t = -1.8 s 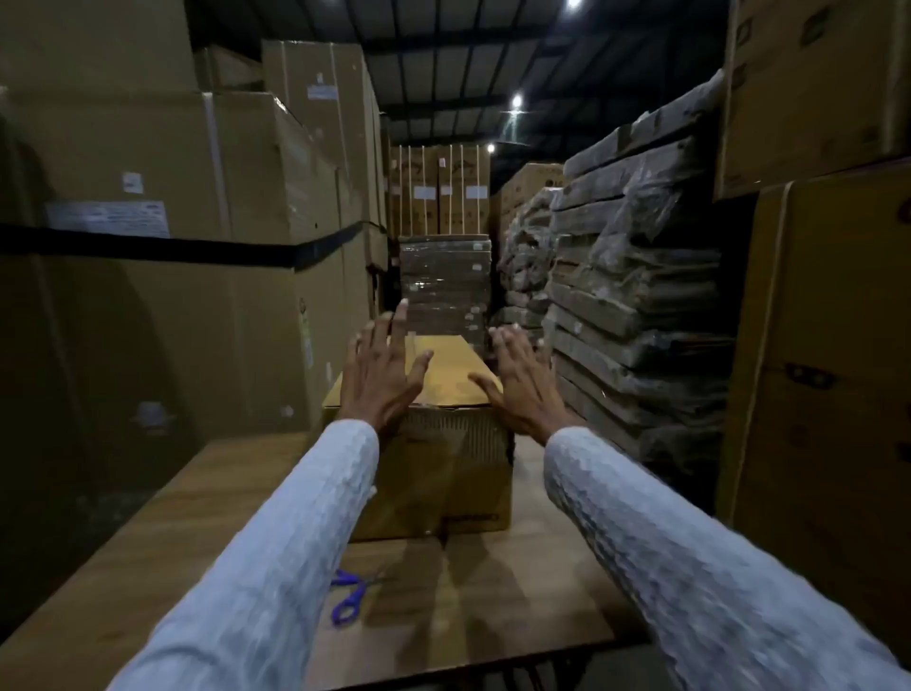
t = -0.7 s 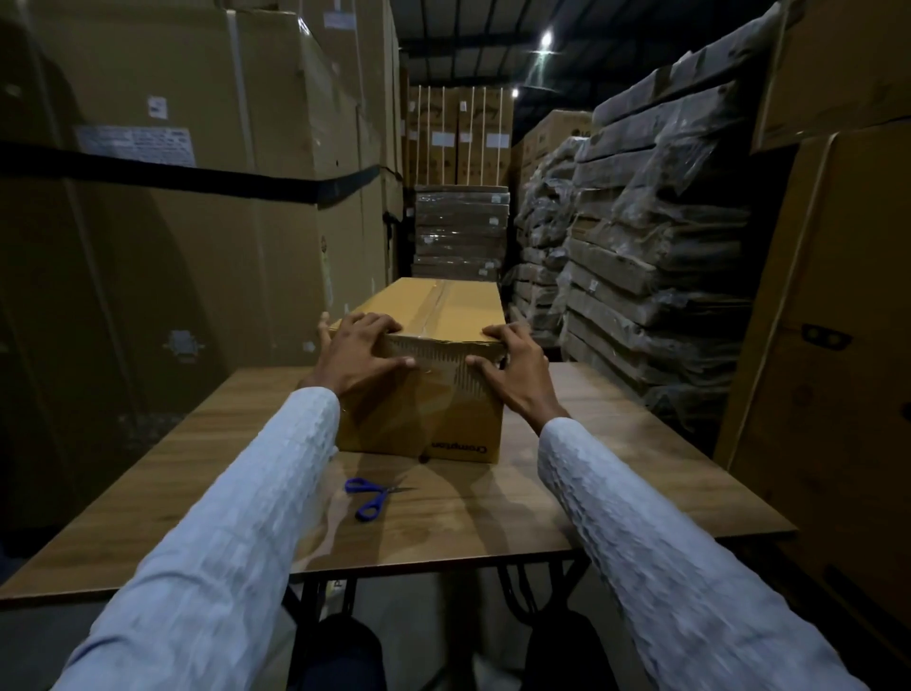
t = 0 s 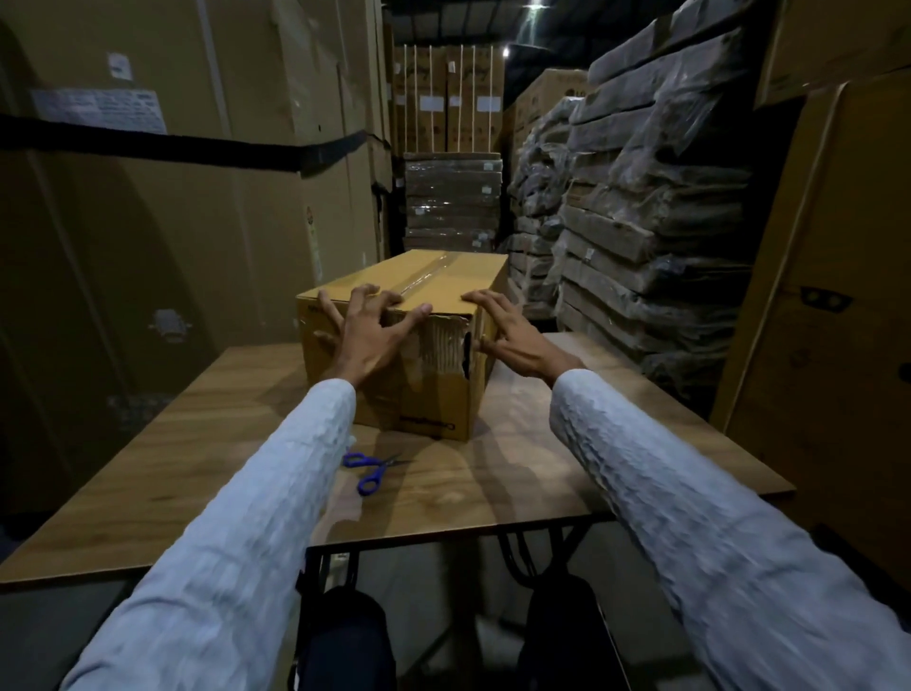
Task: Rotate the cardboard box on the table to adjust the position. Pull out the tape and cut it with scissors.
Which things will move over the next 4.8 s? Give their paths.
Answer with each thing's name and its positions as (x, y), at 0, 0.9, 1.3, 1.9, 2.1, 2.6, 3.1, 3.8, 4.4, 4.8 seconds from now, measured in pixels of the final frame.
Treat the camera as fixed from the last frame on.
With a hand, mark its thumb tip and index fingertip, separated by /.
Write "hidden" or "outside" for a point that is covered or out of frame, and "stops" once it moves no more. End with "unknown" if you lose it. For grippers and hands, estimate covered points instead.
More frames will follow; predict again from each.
roll of clear tape: hidden hidden (291, 482) (295, 458) (316, 434) (349, 401) (389, 388) (409, 402) (419, 415) (418, 419)
left hand: (424, 310)/(406, 304) (402, 309)/(384, 288) (339, 391)/(314, 391) (325, 467)/(310, 465) (333, 442)/(323, 423) (358, 405)/(350, 393) (393, 384)/(397, 378) (416, 394)/(424, 393) (416, 399)/(431, 405) (418, 400)/(430, 407)
right hand: (469, 344)/(463, 299) (468, 356)/(458, 295) (409, 395)/(405, 374) (333, 433)/(327, 433) (335, 416)/(327, 419) (354, 368)/(359, 367) (390, 343)/(390, 344) (406, 326)/(409, 325) (413, 311)/(415, 309) (414, 310)/(419, 308)

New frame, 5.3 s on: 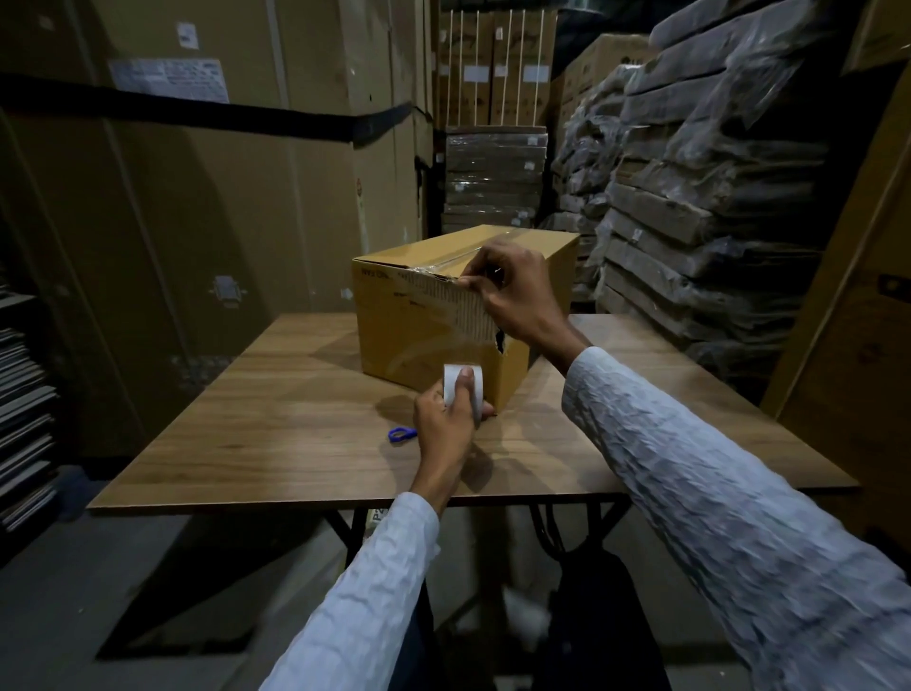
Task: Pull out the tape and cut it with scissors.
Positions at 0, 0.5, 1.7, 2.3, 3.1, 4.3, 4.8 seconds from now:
roll of clear tape: (463, 392) (481, 415) (489, 412) (489, 412) (474, 402) stops
blue-handled scissors: (406, 435) (406, 435) (426, 430) (418, 389) (425, 371) (447, 387) (451, 386)
left hand: (465, 368)/(474, 382) (481, 388)/(471, 391) (412, 437)/(405, 433) (411, 409)/(406, 416) (416, 400)/(406, 364) (447, 395)/(421, 398) (447, 391)/(421, 393)
right hand: (470, 277)/(471, 275) (476, 303)/(479, 299) (484, 295)/(489, 293) (485, 297)/(488, 293) (475, 293)/(477, 290) (473, 299)/(475, 296) (474, 299)/(477, 297)

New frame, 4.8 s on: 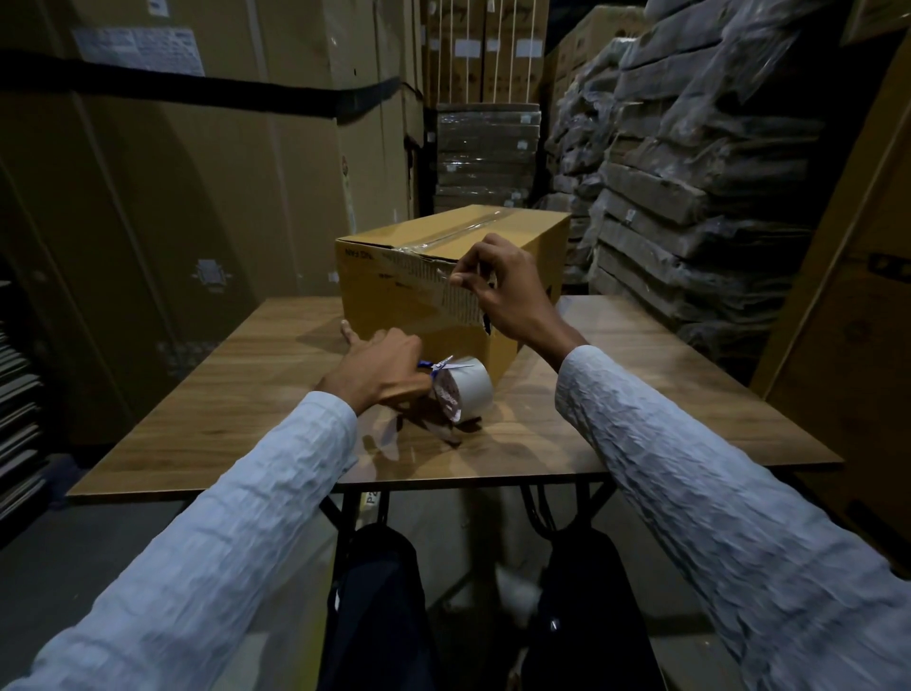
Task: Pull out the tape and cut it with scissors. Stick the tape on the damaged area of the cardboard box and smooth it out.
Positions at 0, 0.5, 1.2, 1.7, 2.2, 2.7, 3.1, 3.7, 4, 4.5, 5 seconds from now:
roll of clear tape: (463, 389) (462, 388) (457, 381) (436, 375) (440, 374) (522, 400) (522, 400) (572, 410) (540, 400) (380, 382) (354, 384)
blue-handled scissors: (434, 368) (435, 368) (425, 364) (406, 362) (412, 364) (403, 396) (412, 409) stops
strip of clear tape: hidden hidden hidden hidden hidden (487, 292) (523, 322) (528, 280) (539, 261) (502, 264) (494, 275)
left hand: (433, 373)/(407, 376) (430, 366)/(411, 367) (436, 376)/(410, 372) (404, 387)/(404, 375) (414, 390)/(405, 369) (408, 425)/(399, 414) (387, 397)/(382, 396) (557, 410)/(532, 386) (505, 396)/(505, 388) (362, 369)/(358, 378) (409, 348)/(415, 305)
right hand: (459, 279)/(462, 277) (459, 278)/(463, 277) (463, 279)/(466, 277) (463, 277)/(467, 276) (472, 265)/(475, 266) (482, 253)/(486, 253) (521, 297)/(528, 300) (528, 252)/(533, 254) (537, 229)/(542, 229) (499, 229)/(503, 231) (497, 243)/(498, 245)

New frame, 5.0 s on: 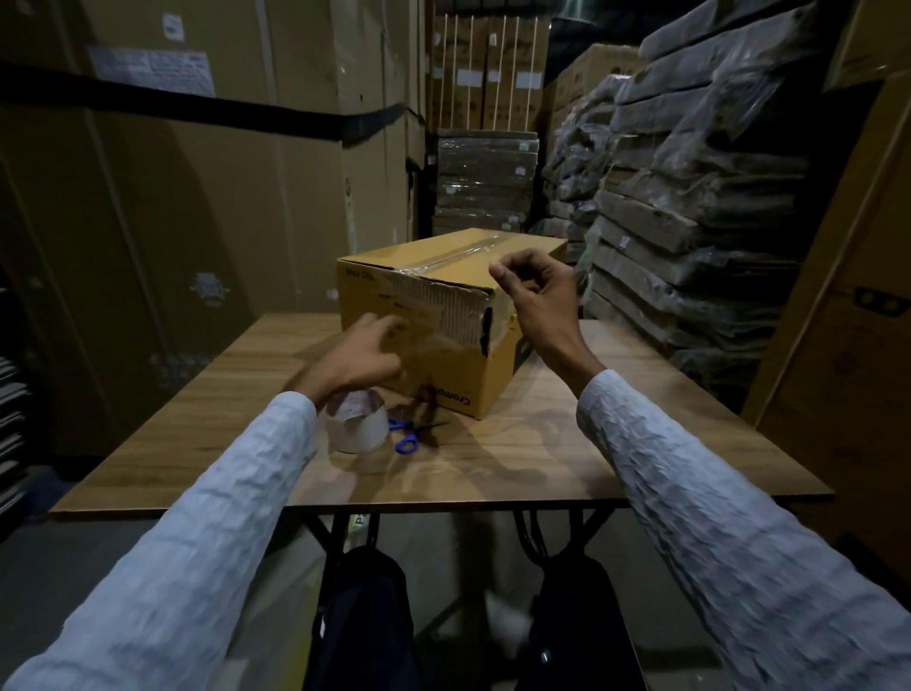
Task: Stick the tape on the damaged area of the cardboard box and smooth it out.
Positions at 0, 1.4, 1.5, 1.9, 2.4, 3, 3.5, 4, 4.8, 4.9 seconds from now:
left hand: (406, 369)/(413, 326) (449, 306)/(446, 301) (452, 306)/(448, 302) (454, 302)/(449, 304) (460, 297)/(455, 301) (460, 301)/(462, 276) (458, 302)/(463, 285) (463, 302)/(466, 289) (471, 294)/(467, 291) (465, 295)/(465, 292)
right hand: (496, 269)/(498, 271) (522, 305)/(526, 309) (524, 310)/(528, 313) (525, 311)/(531, 313) (521, 309)/(528, 310) (522, 306)/(529, 306) (515, 301)/(520, 302) (501, 296)/(508, 303) (505, 298)/(500, 279) (513, 295)/(506, 278)

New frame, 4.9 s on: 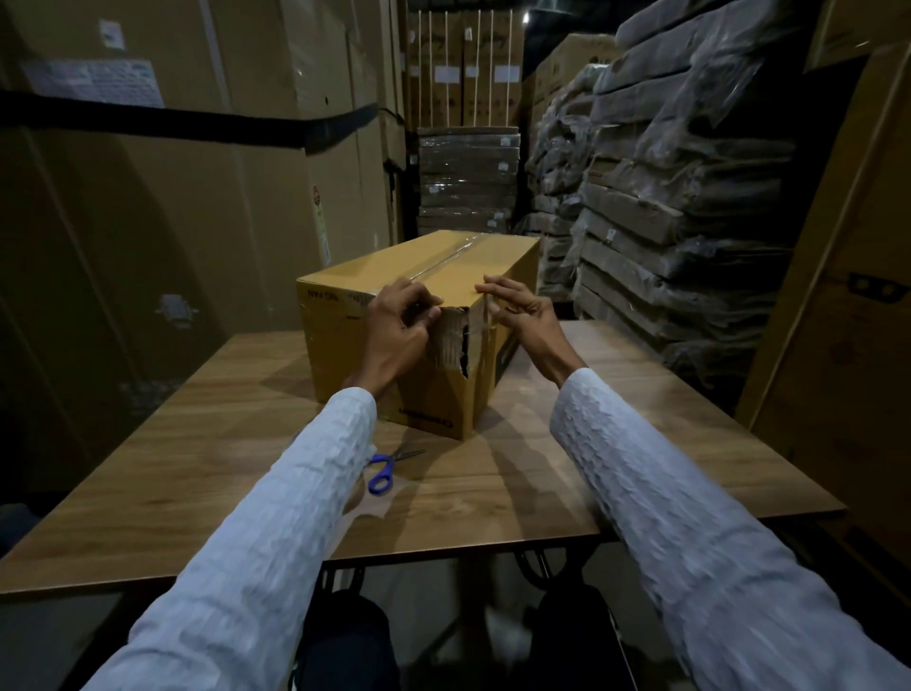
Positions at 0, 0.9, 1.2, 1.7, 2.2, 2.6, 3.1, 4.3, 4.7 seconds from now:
brown cardboard box: (420, 325) (422, 325) (428, 328) (426, 331) (422, 331) (419, 333) (418, 335) (415, 338) (431, 341)
left hand: (435, 313)/(435, 309) (453, 310)/(435, 306) (418, 313)/(428, 306) (426, 314)/(435, 308) (428, 316)/(437, 307) (430, 320)/(439, 307) (417, 327)/(434, 303) (447, 319)/(434, 303) (446, 315)/(437, 297)
right hand: (488, 308)/(480, 291) (471, 312)/(476, 294) (490, 306)/(485, 283) (420, 344)/(473, 315) (443, 334)/(478, 301) (460, 299)/(486, 292) (452, 374)/(478, 319) (462, 305)/(461, 287) (464, 313)/(461, 295)

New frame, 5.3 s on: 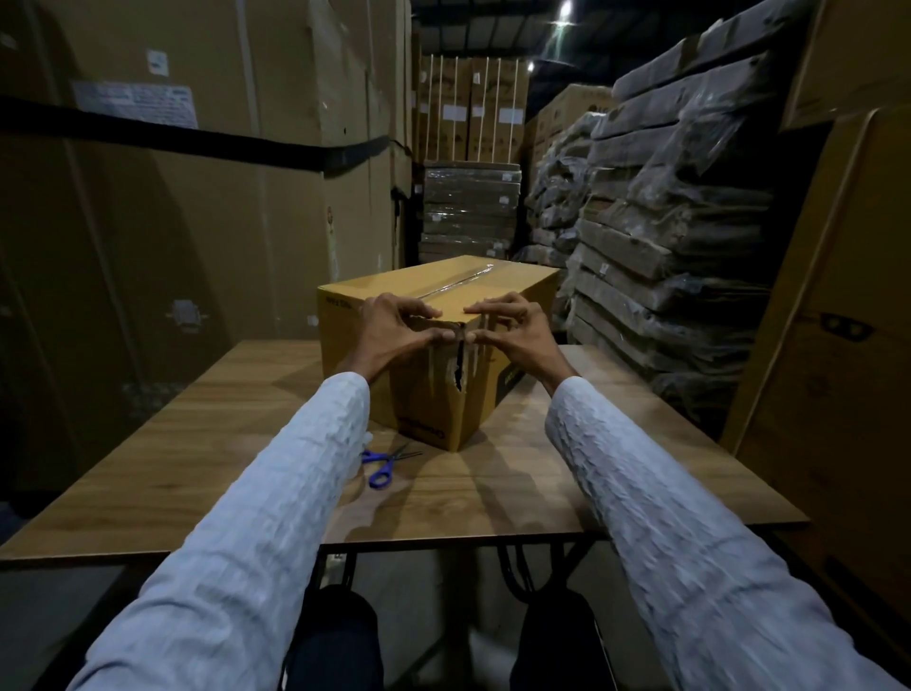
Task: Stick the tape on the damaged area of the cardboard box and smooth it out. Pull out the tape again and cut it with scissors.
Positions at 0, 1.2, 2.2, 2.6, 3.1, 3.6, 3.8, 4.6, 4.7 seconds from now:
roll of clear tape: (356, 454) (356, 454) (356, 454) (327, 453) (374, 422) (387, 408) (388, 422) (396, 409) (397, 416)
left hand: (451, 330)/(441, 308) (436, 335)/(435, 311) (402, 349)/(409, 303) (319, 433)/(305, 424) (358, 404)/(376, 387) (376, 402)/(380, 379) (386, 405)/(392, 382) (391, 397)/(390, 372) (391, 399)/(395, 373)
right hand: (469, 335)/(467, 308) (479, 327)/(470, 306) (488, 342)/(472, 307) (469, 363)/(471, 351) (385, 381)/(380, 405) (392, 419)/(389, 400) (390, 404)/(384, 410) (405, 424)/(403, 407) (399, 424)/(394, 407)

